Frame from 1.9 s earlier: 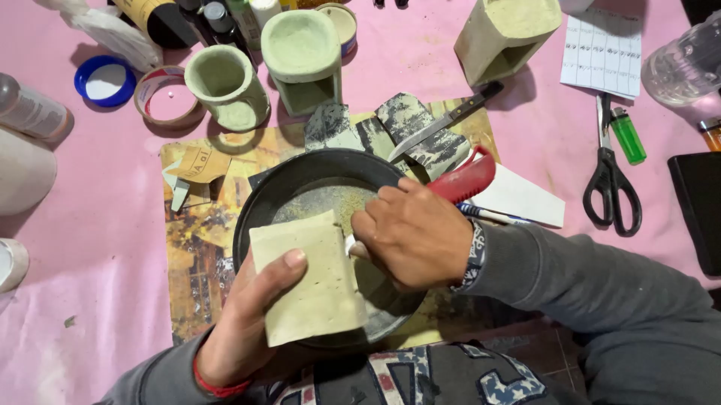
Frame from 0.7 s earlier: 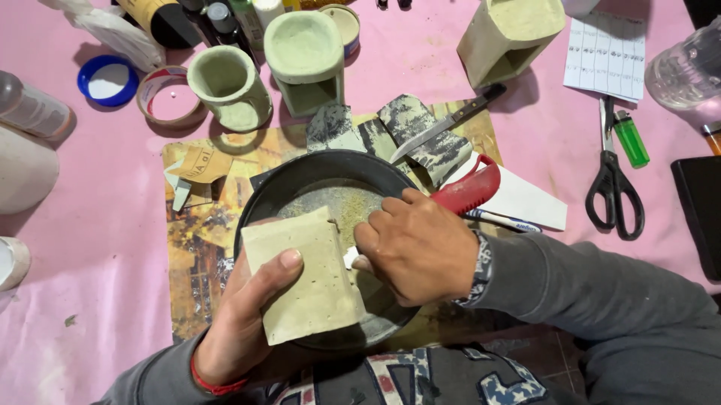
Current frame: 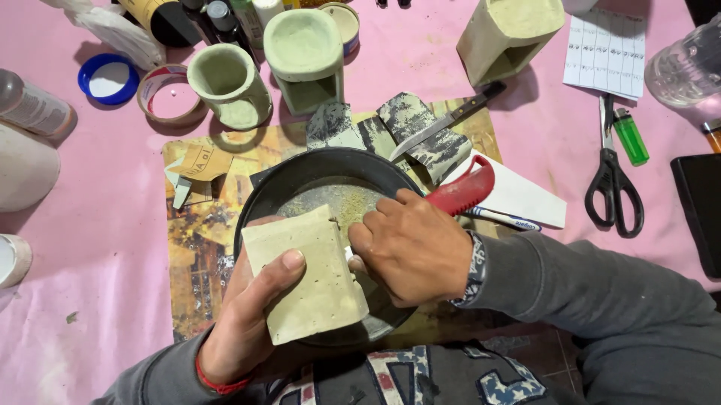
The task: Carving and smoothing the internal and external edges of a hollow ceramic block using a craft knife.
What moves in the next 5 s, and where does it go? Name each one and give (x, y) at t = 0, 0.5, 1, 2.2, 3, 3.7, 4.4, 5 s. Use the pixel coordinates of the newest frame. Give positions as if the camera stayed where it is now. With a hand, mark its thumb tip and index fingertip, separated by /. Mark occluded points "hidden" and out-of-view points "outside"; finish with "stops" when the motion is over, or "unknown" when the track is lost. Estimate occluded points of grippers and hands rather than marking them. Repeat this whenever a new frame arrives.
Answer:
pale hollow ceramic block with rough-edged opening: (305, 276) (310, 285) (303, 276) (304, 274) (286, 278) (316, 250) (295, 265) (290, 282)
red-handled craft knife: (453, 194) (446, 190) (446, 193) (452, 193) (438, 211) (462, 217) (447, 224) (433, 232)
left hand: (290, 256)/(315, 227) (295, 265)/(315, 236) (290, 262)/(294, 225) (288, 257)/(294, 223) (227, 237)/(281, 221) (316, 301)/(293, 192) (259, 228)/(304, 221) (238, 239)/(284, 229)
right hand: (357, 268)/(372, 246) (356, 260)/(367, 239) (356, 268)/(371, 247) (353, 265)/(368, 242) (388, 244)/(407, 227) (398, 247)/(421, 237) (394, 253)/(412, 237) (376, 240)/(398, 243)

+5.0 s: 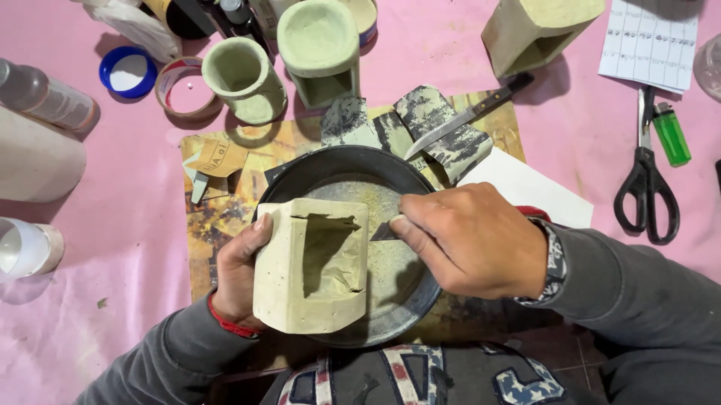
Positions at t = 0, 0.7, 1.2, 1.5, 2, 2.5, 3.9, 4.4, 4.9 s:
red-handled craft knife: (460, 224) (455, 231) (443, 250) (443, 248) (436, 254) (439, 249) (439, 240) stops
left hand: (262, 221)/(307, 213) (306, 243)/(334, 212) (310, 244)/(343, 223) (299, 244)/(321, 211) (310, 243)/(328, 219) (304, 237)/(329, 213) (303, 236)/(322, 209) (297, 229)/(324, 206) (297, 230)/(326, 207)
right hand: (399, 229)/(422, 233) (377, 236)/(401, 239) (375, 266)/(396, 261) (370, 258)/(392, 256) (371, 274)/(389, 267) (375, 261)/(390, 254) (369, 251)/(388, 250) (375, 247)/(394, 238) (376, 247)/(389, 241)

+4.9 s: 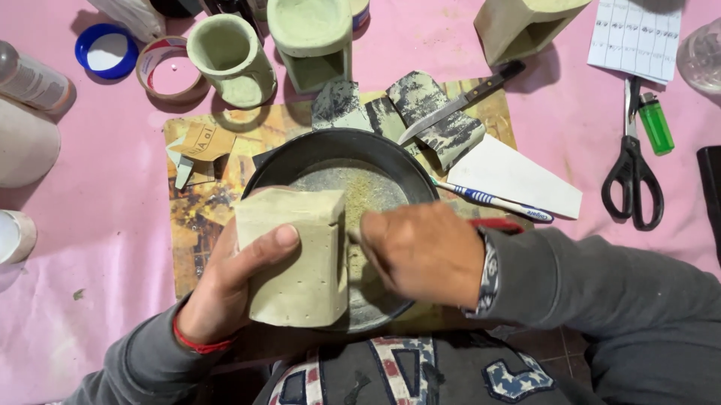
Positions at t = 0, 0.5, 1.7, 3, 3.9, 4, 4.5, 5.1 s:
pale hollow ceramic block with rough-edged opening: (295, 259) (300, 258) (292, 227) (302, 250) (300, 247) stops
red-handled craft knife: (431, 233) (429, 241) (453, 242) (433, 221) (424, 234) (423, 241) (421, 243) (423, 223)
left hand: (286, 228)/(316, 203) (296, 230)/(313, 206) (240, 185)/(297, 181) (289, 236)/(304, 185) (286, 237)/(298, 185) (289, 238)/(298, 184) (292, 244)/(297, 180) (297, 246)/(296, 175)
right hand: (368, 244)/(381, 237) (365, 257)/(378, 244) (397, 211)/(404, 230) (369, 215)/(401, 231) (358, 230)/(390, 249) (357, 239)/(393, 254) (360, 243)/(389, 252) (359, 217)/(387, 229)

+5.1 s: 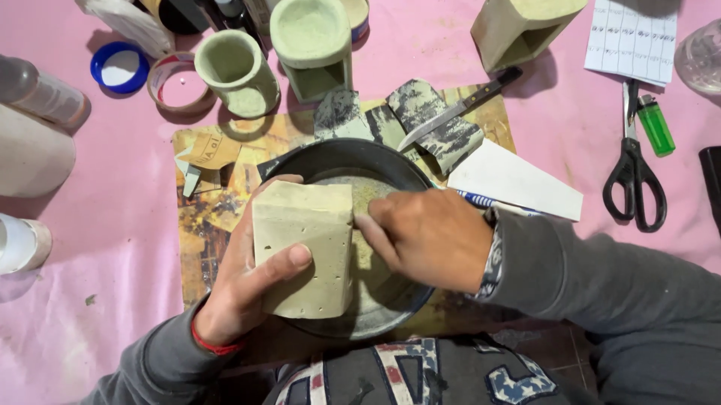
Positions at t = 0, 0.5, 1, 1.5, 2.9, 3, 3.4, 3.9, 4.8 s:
red-handled craft knife: (422, 228) (424, 228) (422, 229) (422, 242) (443, 218) (445, 218) (449, 219) (432, 226) (426, 247)
left hand: (298, 253)/(298, 184) (298, 254)/(298, 180) (299, 253)/(299, 181) (307, 255)/(298, 182) (249, 204)/(299, 194) (251, 206)/(299, 195) (247, 205)/(296, 197) (283, 230)/(324, 192) (289, 242)/(310, 197)
right hand: (360, 224)/(388, 235) (359, 224)/(388, 238) (360, 226)/(387, 234) (365, 244)/(386, 248) (394, 209)/(424, 216) (397, 209)/(430, 215) (403, 212)/(436, 219) (376, 224)/(408, 229) (367, 251)/(399, 258)

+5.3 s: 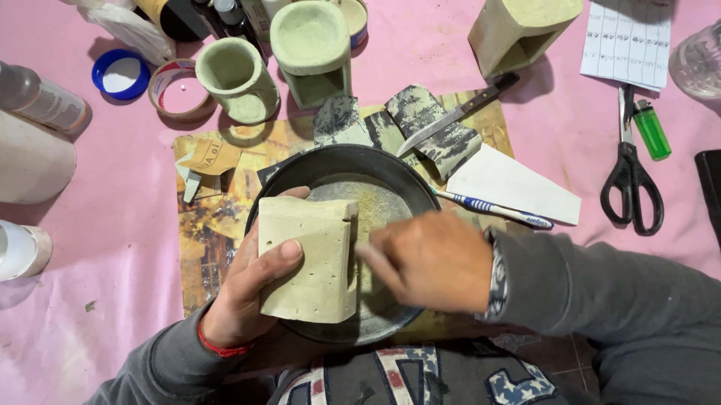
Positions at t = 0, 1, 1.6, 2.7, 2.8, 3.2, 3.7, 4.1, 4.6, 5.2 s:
pale hollow ceramic block with rough-edged opening: (309, 260) (311, 257) (313, 258) (312, 254) (310, 254) (316, 256) (310, 256) (303, 256) (309, 261) (320, 241)
red-handled craft knife: (425, 254) (422, 239) (420, 262) (426, 247) (425, 238) (422, 255) (418, 263) (428, 237) (440, 226) (454, 225)
left hand: (288, 245)/(305, 198) (298, 252)/(302, 190) (302, 257)/(302, 190) (302, 254)/(302, 185) (300, 251)/(303, 185) (306, 255)/(306, 189) (301, 253)/(301, 185) (290, 249)/(300, 184) (259, 242)/(311, 223) (338, 284)/(280, 176)
right hand: (362, 255)/(397, 267) (362, 237)/(391, 243) (361, 266)/(387, 261) (367, 249)/(390, 249) (364, 231)/(391, 234) (366, 261)/(391, 258) (361, 265)/(386, 266) (365, 232)/(392, 246) (396, 220)/(425, 229) (396, 230)/(421, 236)

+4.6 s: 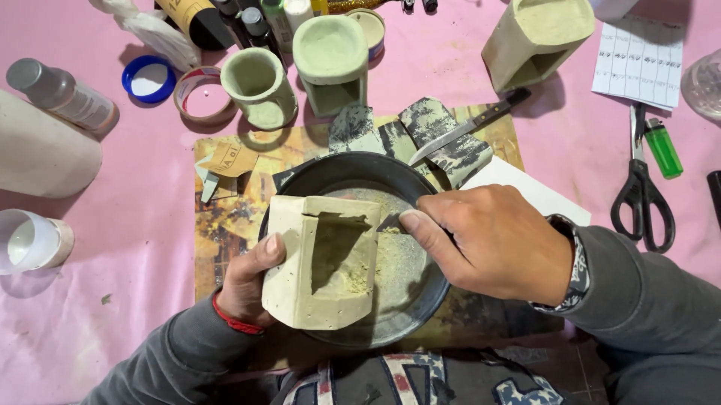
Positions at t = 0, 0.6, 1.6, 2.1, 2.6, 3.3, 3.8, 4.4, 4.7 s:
pale hollow ceramic block with rough-edged opening: (321, 262) (335, 241) (319, 257) (321, 262) (321, 264) (324, 267) (311, 255) (312, 268) (309, 268)
red-handled craft knife: (453, 232) (466, 232) (459, 245) (452, 250) (449, 251) (451, 245) (456, 227) (446, 235) (440, 249)
left hand: (275, 241)/(325, 225) (350, 284)/(301, 176) (298, 233)/(320, 199) (309, 237)/(322, 205) (308, 239)/(322, 206) (316, 243)/(325, 211) (265, 211)/(308, 211) (262, 225)/(339, 202) (258, 232)/(330, 193)
right hand: (410, 224)/(437, 234) (409, 234)/(433, 241) (382, 249)/(410, 255) (376, 262)/(407, 266) (375, 263)/(409, 273) (375, 254)/(407, 266) (406, 221)/(430, 229) (415, 229)/(437, 235) (413, 269)/(429, 250)

